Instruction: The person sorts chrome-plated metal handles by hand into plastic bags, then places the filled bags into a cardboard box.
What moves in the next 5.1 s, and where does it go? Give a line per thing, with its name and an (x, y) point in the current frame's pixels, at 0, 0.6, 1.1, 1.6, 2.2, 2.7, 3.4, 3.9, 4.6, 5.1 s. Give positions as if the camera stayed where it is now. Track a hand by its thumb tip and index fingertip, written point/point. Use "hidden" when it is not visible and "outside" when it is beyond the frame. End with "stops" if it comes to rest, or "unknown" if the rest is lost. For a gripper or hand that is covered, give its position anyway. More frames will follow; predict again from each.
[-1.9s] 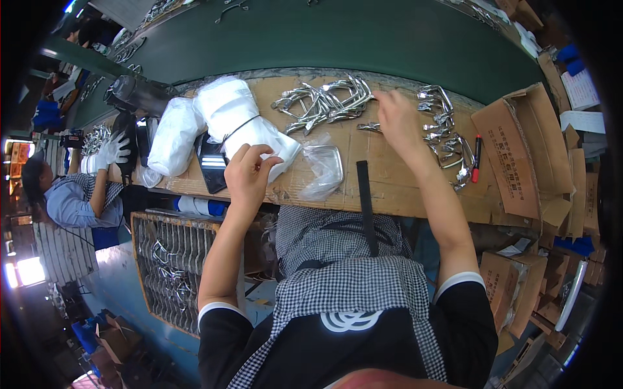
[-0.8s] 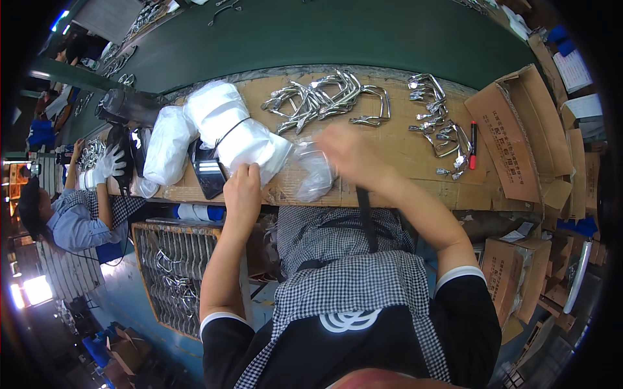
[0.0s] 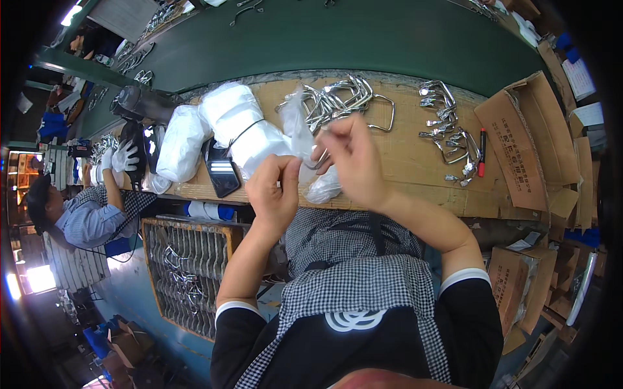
chrome handle: (319, 156) (340, 166) hidden hidden hidden hidden hidden hidden hidden hidden
chrome handle: (391, 113) (391, 113) (331, 174) (312, 173) (332, 159) hidden hidden hidden hidden hidden
chrome handle: hidden hidden hidden hidden (307, 102) (299, 166) (332, 162) hidden hidden hidden
chrome handle: hidden hidden hidden hidden hidden hidden (297, 130) (333, 120) (304, 174) (310, 155)
clear plastic bag: (296, 126) (324, 172) hidden hidden hidden hidden hidden hidden hidden hidden
clear plastic bag: hidden hidden (281, 153) (310, 171) (319, 170) hidden hidden hidden hidden hidden
clear plastic bag: hidden hidden hidden hidden (277, 159) (272, 137) (321, 173) hidden hidden hidden
clear plastic bag: hidden hidden hidden hidden hidden hidden hidden (276, 156) (281, 155) (303, 164)
left hand: (298, 163)/(295, 167) (270, 173)/(264, 173) (284, 156)/(282, 155) (292, 169)/(288, 166) (269, 158)/(263, 155) (289, 165)/(290, 171) (285, 173)/(275, 162) (269, 150)/(269, 146) (295, 174)/(302, 183) (274, 172)/(272, 164)
right hand: (324, 140)/(326, 138) (350, 138)/(348, 124) (332, 117)/(332, 120) (314, 195)/(314, 185) (302, 91)/(303, 88) (311, 164)/(313, 160) (304, 128)/(299, 124) (316, 81)/(316, 83) (313, 187)/(315, 182) (304, 189)/(298, 180)

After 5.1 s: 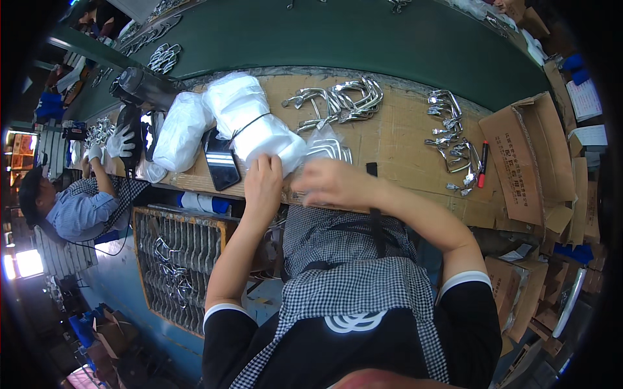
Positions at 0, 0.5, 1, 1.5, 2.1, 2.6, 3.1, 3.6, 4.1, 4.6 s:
chrome handle: hidden (325, 106) (304, 164) (331, 163) hidden hidden hidden hidden hidden hidden
chrome handle: hidden hidden hidden (314, 125) (320, 148) hidden hidden hidden hidden hidden
chrome handle: hidden hidden hidden hidden (331, 104) (331, 104) (336, 143) (313, 165) hidden hidden
chrome handle: hidden hidden hidden (314, 101) (314, 101) (314, 101) (314, 101) (314, 101) (314, 101) (338, 149)
clear plastic bag: hidden (282, 157) (286, 157) (324, 169) hidden hidden hidden hidden hidden hidden
clear plastic bag: hidden hidden hidden hidden (292, 122) (315, 171) (322, 171) hidden hidden hidden
clear plastic bag: hidden hidden hidden hidden hidden hidden (281, 157) (277, 119) (319, 177) hidden
left hand: (277, 168)/(277, 159) (275, 154)/(271, 149) (305, 170)/(304, 172) (272, 167)/(267, 166) (295, 152)/(293, 155) (274, 169)/(272, 164) (274, 150)/(274, 146) (302, 160)/(299, 164) (272, 167)/(267, 166) (271, 148)/(268, 148)
right hand: (309, 188)/(304, 178) (317, 90)/(314, 90) (317, 181)/(319, 175) (329, 121)/(320, 117) (315, 135)/(317, 134) (313, 165)/(306, 158) (319, 107)/(323, 108) (317, 167)/(320, 159) (298, 137)/(292, 128) (320, 95)/(322, 99)

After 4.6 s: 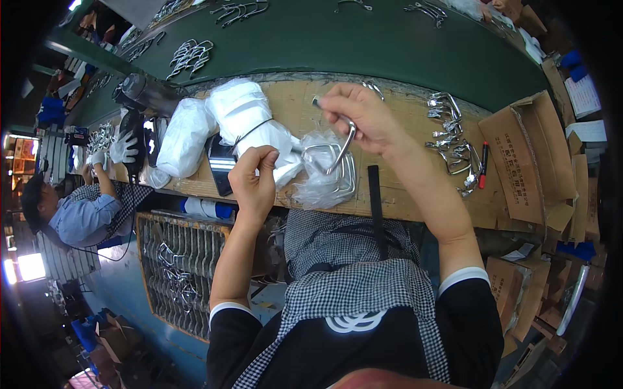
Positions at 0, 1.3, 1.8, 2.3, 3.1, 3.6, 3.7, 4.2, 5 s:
chrome handle: hidden (373, 96) (312, 165) (327, 149) (342, 158) hidden hidden hidden hidden
chrome handle: hidden hidden hidden hidden (378, 100) (331, 172) (323, 181) (330, 146) hidden
chrome handle: hidden hidden hidden hidden hidden hidden hidden (369, 104) (331, 142)
clear plastic bag: (283, 160) (325, 170) hidden hidden hidden hidden hidden hidden hidden
clear plastic bag: hidden (285, 161) (289, 127) (320, 161) (334, 170) hidden hidden hidden hidden
clear plastic bag: hidden hidden hidden hidden (291, 156) (284, 158) (286, 158) (329, 161) hidden
left hand: (276, 153)/(273, 152) (282, 163)/(275, 162) (300, 159)/(299, 164) (277, 174)/(276, 165) (284, 151)/(282, 149) (314, 166)/(311, 167) (317, 176)/(315, 176) (277, 178)/(273, 168) (306, 155)/(305, 157)
right hand: (323, 100)/(325, 105) (371, 82)/(373, 82) (320, 165)/(320, 156) (309, 204)/(309, 190) (371, 82)/(373, 82) (327, 174)/(333, 169) (326, 186)/(331, 186) (317, 178)/(318, 170) (329, 115)/(331, 116)

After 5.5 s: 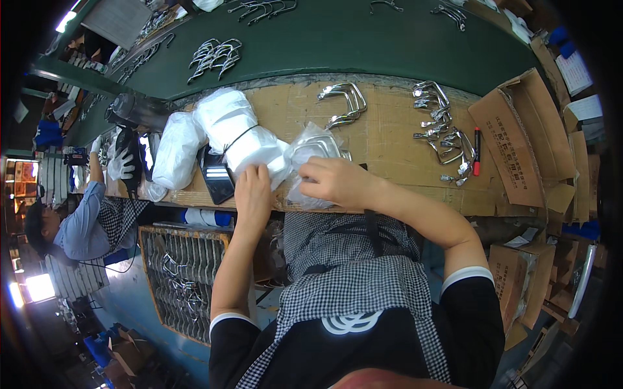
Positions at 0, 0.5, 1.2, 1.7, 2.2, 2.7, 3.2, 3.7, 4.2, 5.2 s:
chrome handle: (361, 100) (353, 105) (305, 154) hidden hidden hidden hidden hidden hidden hidden
chrome handle: (354, 102) (354, 102) (354, 102) (354, 102) (349, 119) (335, 175) (299, 177) (332, 160) hidden hidden
chrome handle: (348, 103) (348, 103) (348, 103) (348, 103) (348, 103) (348, 103) (348, 103) (347, 102) (324, 169) (308, 169)
clear plastic bag: (311, 160) (319, 171) hidden hidden hidden hidden hidden hidden hidden hidden
clear plastic bag: hidden (274, 162) (285, 119) (315, 172) (315, 172) hidden hidden hidden hidden hidden
clear plastic bag: hidden hidden hidden hidden (273, 164) (271, 161) (274, 166) (318, 169) hidden hidden
clear plastic bag: hidden hidden hidden hidden hidden hidden hidden hidden (271, 154) (289, 159)
left hand: (268, 177)/(267, 170) (265, 158)/(261, 157) (287, 169)/(285, 169) (262, 179)/(261, 174) (267, 161)/(260, 160) (267, 158)/(263, 155) (303, 181)/(298, 184) (268, 173)/(260, 174) (274, 155)/(271, 156) (294, 160)/(294, 165)
right hand: (316, 186)/(310, 181) (360, 105)/(351, 96) (307, 161)/(308, 153) (316, 171)/(308, 164) (340, 96)/(338, 91) (313, 122)/(314, 123) (307, 191)/(310, 182) (338, 128)/(329, 120) (313, 114)/(314, 119) (314, 184)/(316, 179)

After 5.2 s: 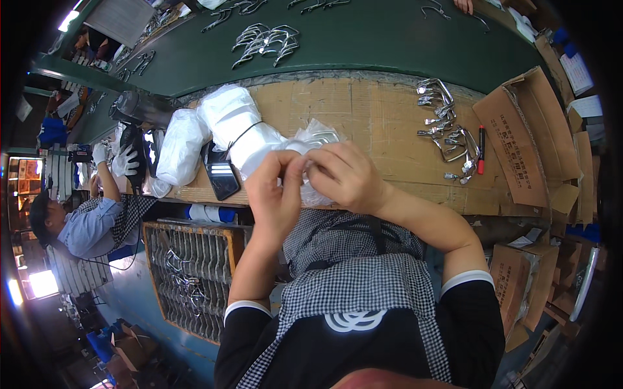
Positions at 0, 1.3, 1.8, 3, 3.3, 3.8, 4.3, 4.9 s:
stack of bagged chrome handles: (316, 139) (342, 153) (351, 154) (517, 162) (523, 157) hidden hidden hidden
bunch of chrome handles: (266, 44) (266, 44) (266, 44) (266, 44) (266, 44) (266, 44) (302, 38) (327, 76)
left hand: (295, 156)/(296, 162) (343, 172)/(309, 146) (360, 177)/(323, 141) (490, 138)/(511, 137) (502, 152)/(520, 150) (369, 177)/(378, 158) (339, 189)/(342, 170) (339, 187)/(342, 169)
right hand: (315, 181)/(318, 176) (354, 154)/(359, 129) (351, 157)/(357, 122) (516, 147)/(523, 155) (520, 157)/(521, 165) (364, 62)/(357, 34) (286, 57)/(288, 31) (305, 91)/(306, 68)

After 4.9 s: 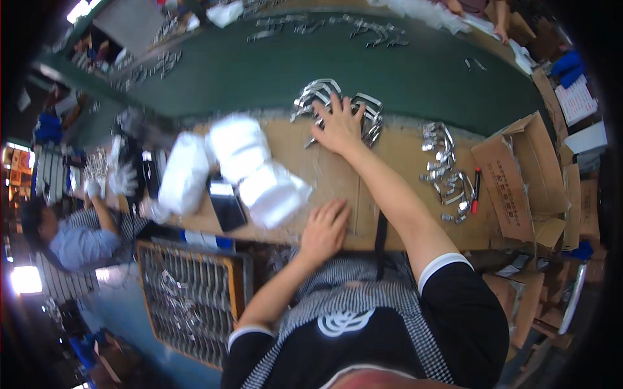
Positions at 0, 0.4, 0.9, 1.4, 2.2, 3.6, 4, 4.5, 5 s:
bunch of chrome handles: (336, 112) (347, 142) (362, 164) stops
chrome handle: hidden hidden (362, 164) (333, 198) (346, 206) (346, 206) hidden hidden hidden
chrome handle: hidden hidden hidden hidden hidden (390, 140) (373, 188) (350, 212) (334, 202)
clear plastic bag: hidden hidden (296, 206) (314, 217) (349, 241) (349, 241) (349, 241) (349, 241) hidden
clear plastic bag: hidden hidden hidden hidden hidden hidden (293, 195) (303, 185) (324, 207)
left hand: (343, 226)/(348, 209) (282, 216)/(277, 198) (282, 197)/(275, 196) (306, 208)/(309, 206) (278, 208)/(275, 207) (280, 208)/(274, 209) (298, 198)/(295, 196) (322, 209)/(321, 208) (294, 208)/(290, 205)
right hand: (315, 127)/(317, 102) (385, 133)/(379, 121) (402, 142)/(401, 127) (338, 168)/(339, 172) (367, 169)/(359, 160) (368, 168)/(362, 160) (367, 154)/(365, 154) (361, 180)/(358, 181) (331, 237)/(328, 229)

